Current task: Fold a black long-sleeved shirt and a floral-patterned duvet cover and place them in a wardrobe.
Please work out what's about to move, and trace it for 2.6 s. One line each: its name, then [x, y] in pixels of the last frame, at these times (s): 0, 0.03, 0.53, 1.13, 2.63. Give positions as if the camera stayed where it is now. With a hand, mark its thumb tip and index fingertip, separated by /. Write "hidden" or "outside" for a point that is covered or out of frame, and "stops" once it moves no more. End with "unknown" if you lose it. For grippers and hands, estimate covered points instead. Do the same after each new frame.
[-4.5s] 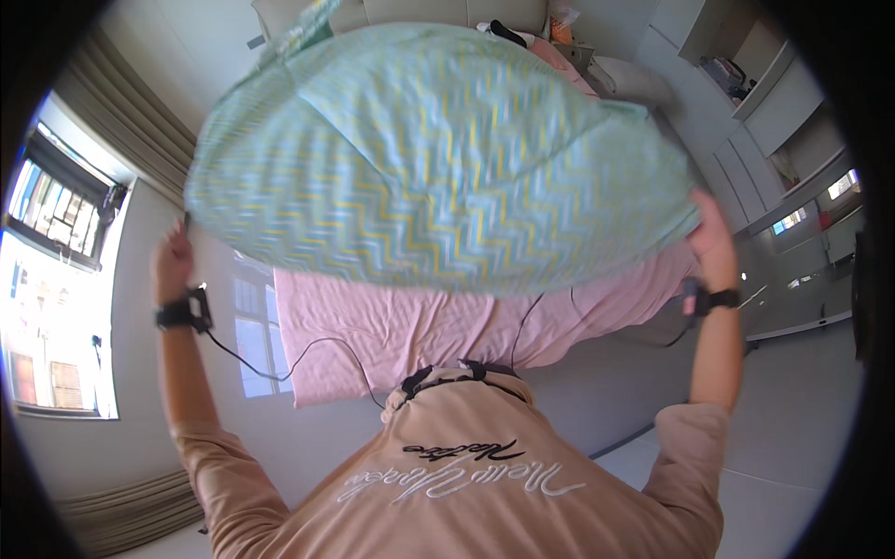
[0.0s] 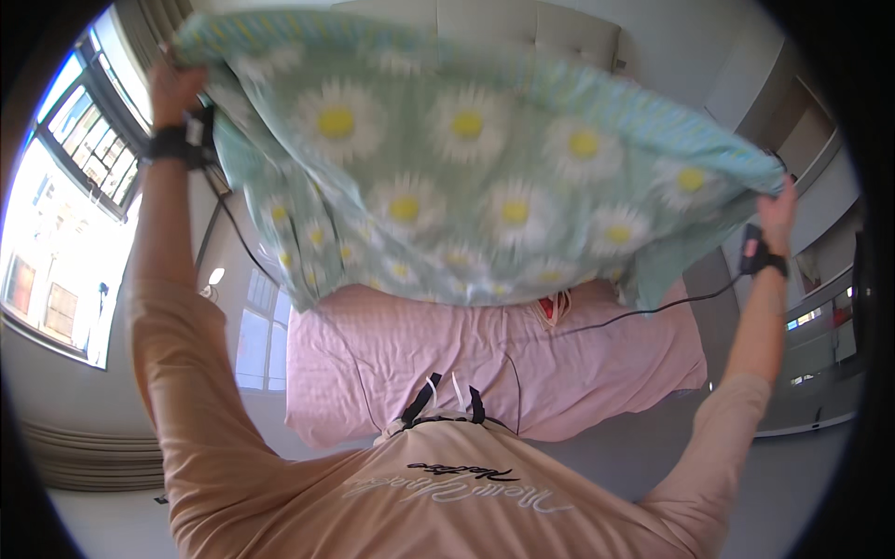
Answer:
green daisy-patterned duvet cover: [461, 175] [469, 153] [433, 82] [474, 263] [452, 113]
left hand: [197, 56]/[192, 55] [194, 23]/[181, 24] [95, 169]/[92, 162] [274, 371]/[270, 371] [88, 123]/[79, 116]
right hand: [766, 190]/[772, 173] [800, 185]/[806, 167] unknown

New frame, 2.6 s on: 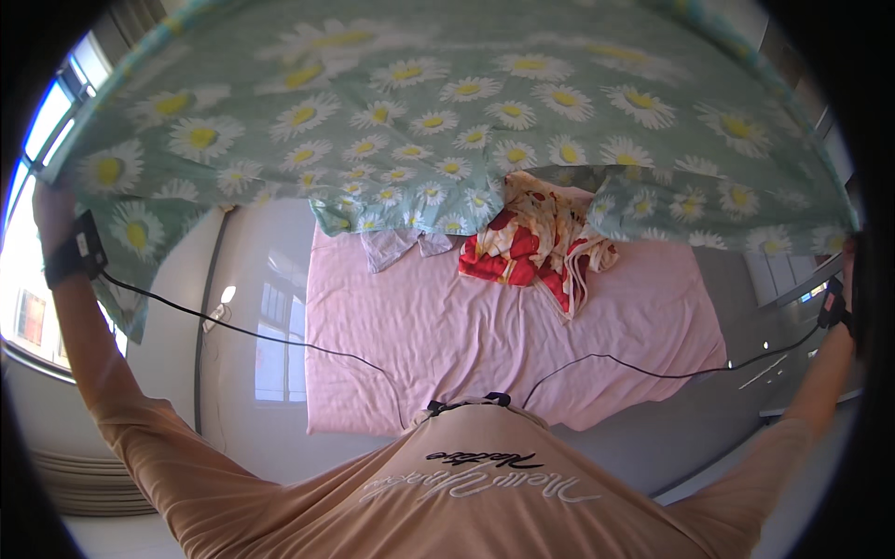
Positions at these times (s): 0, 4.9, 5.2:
green daisy-patterned duvet cover: [447, 112] [451, 43] [449, 201]
left hand: [63, 166]/[55, 160] [31, 233]/[24, 236] [125, 300]/[127, 295]

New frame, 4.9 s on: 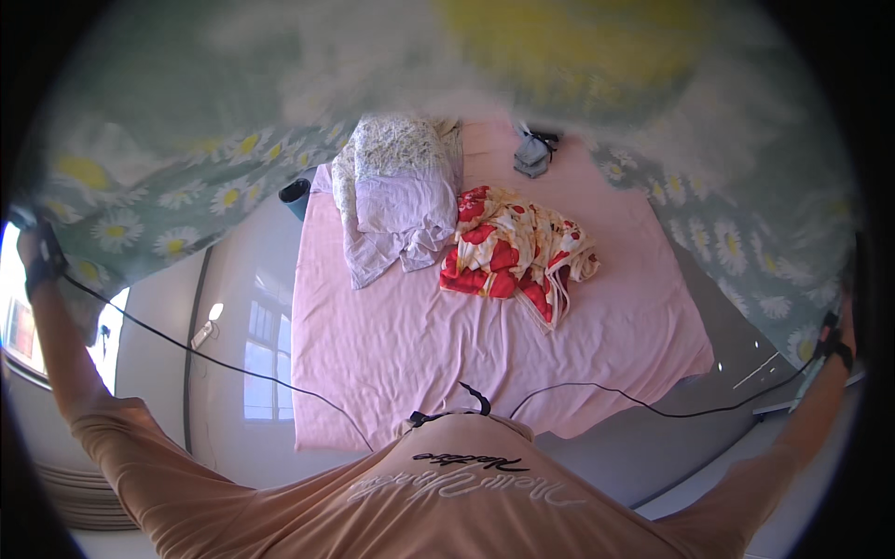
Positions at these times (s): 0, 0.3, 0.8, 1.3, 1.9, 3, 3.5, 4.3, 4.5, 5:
green daisy-patterned duvet cover: [447, 56] [428, 210] [462, 286] [458, 278] [527, 249] [612, 230] [609, 237] [643, 210] [647, 219] [664, 239]
left hand: [43, 228]/[36, 230] [131, 298]/[133, 294] [235, 400]/[235, 395] [305, 412]/[300, 415] [585, 324]/[584, 298] [634, 337]/[629, 314] [640, 308]/[647, 306] [745, 388]/[719, 388] [740, 416]/[711, 422] [709, 484]/[695, 498]

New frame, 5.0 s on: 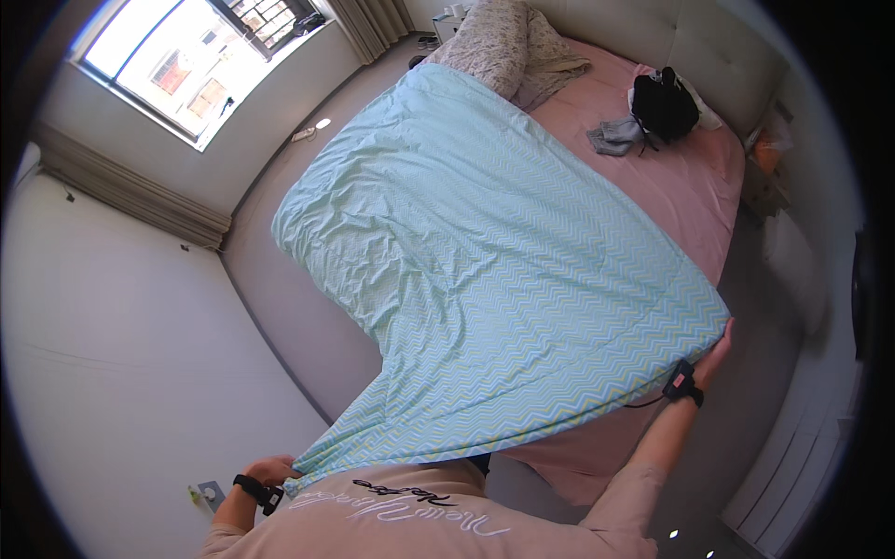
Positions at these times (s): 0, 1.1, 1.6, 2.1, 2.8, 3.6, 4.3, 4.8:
green daisy-patterned duvet cover: [482, 273] [384, 303] [405, 309] [456, 300] [406, 303] [374, 236] [381, 197] [391, 203]
left hand: [303, 473]/[300, 470] [70, 467]/[66, 458] [108, 476]/[106, 473] [191, 456]/[189, 446] [175, 446]/[177, 425] [172, 325]/[176, 324] [227, 273]/[226, 272] [246, 271]/[246, 272]
right hand: [731, 316]/[710, 301] [559, 329]/[548, 328] [662, 320]/[646, 311] [779, 373]/[766, 367] [834, 278]/[816, 274] [651, 87]/[651, 89] [490, 8]/[496, 16] [448, 27]/[456, 30]

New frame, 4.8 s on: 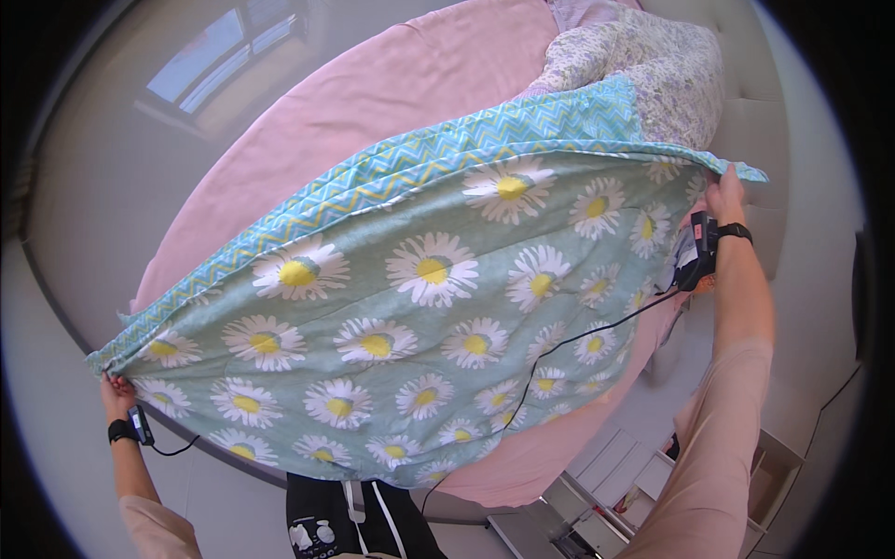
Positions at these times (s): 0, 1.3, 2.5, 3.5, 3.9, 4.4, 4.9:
green daisy-patterned duvet cover: [427, 300] [411, 297] [426, 300] [426, 300] [292, 352] [292, 415] [311, 399]
left hand: [97, 367]/[106, 380] [175, 303]/[168, 299] [173, 419]/[168, 417] [205, 430]/[189, 411] [161, 325]/[143, 294] [125, 338]/[114, 319] [121, 335]/[111, 315]
right hand: [726, 154]/[716, 152] [577, 121]/[575, 115] [419, 523]/[422, 516] [357, 540]/[361, 537] [333, 454]/[345, 442] [342, 524]/[341, 515] [341, 523]/[343, 513]

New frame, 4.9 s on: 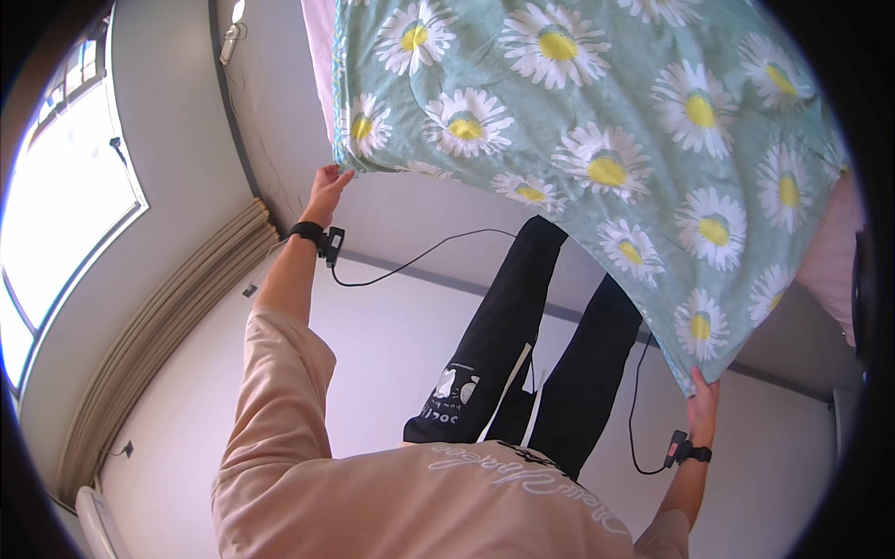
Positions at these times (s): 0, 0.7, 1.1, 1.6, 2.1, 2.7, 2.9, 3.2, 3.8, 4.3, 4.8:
green daisy-patterned duvet cover: [601, 133] [585, 144] [566, 155] [582, 168] [556, 154] [591, 93] [595, 74] [594, 68] [605, 74] [620, 73] [610, 84]
left hand: [351, 168]/[341, 165] [375, 167]/[359, 165] [348, 198]/[338, 200] [372, 171]/[366, 159] [311, 213]/[316, 201] [280, 172]/[284, 162] [261, 168]/[266, 156] [283, 138]/[289, 139] [300, 139]/[305, 149] [258, 140]/[266, 146] [301, 172]/[288, 160]
right hand: [696, 367]/[702, 352] [698, 368]/[705, 354] [701, 370]/[708, 357] [701, 360]/[711, 349] [710, 373]/[711, 363] [718, 370]/[719, 365] [734, 371]/[739, 360] [714, 350]/[721, 342] [734, 367]/[733, 350] [730, 380]/[733, 376] [705, 371]/[708, 368]

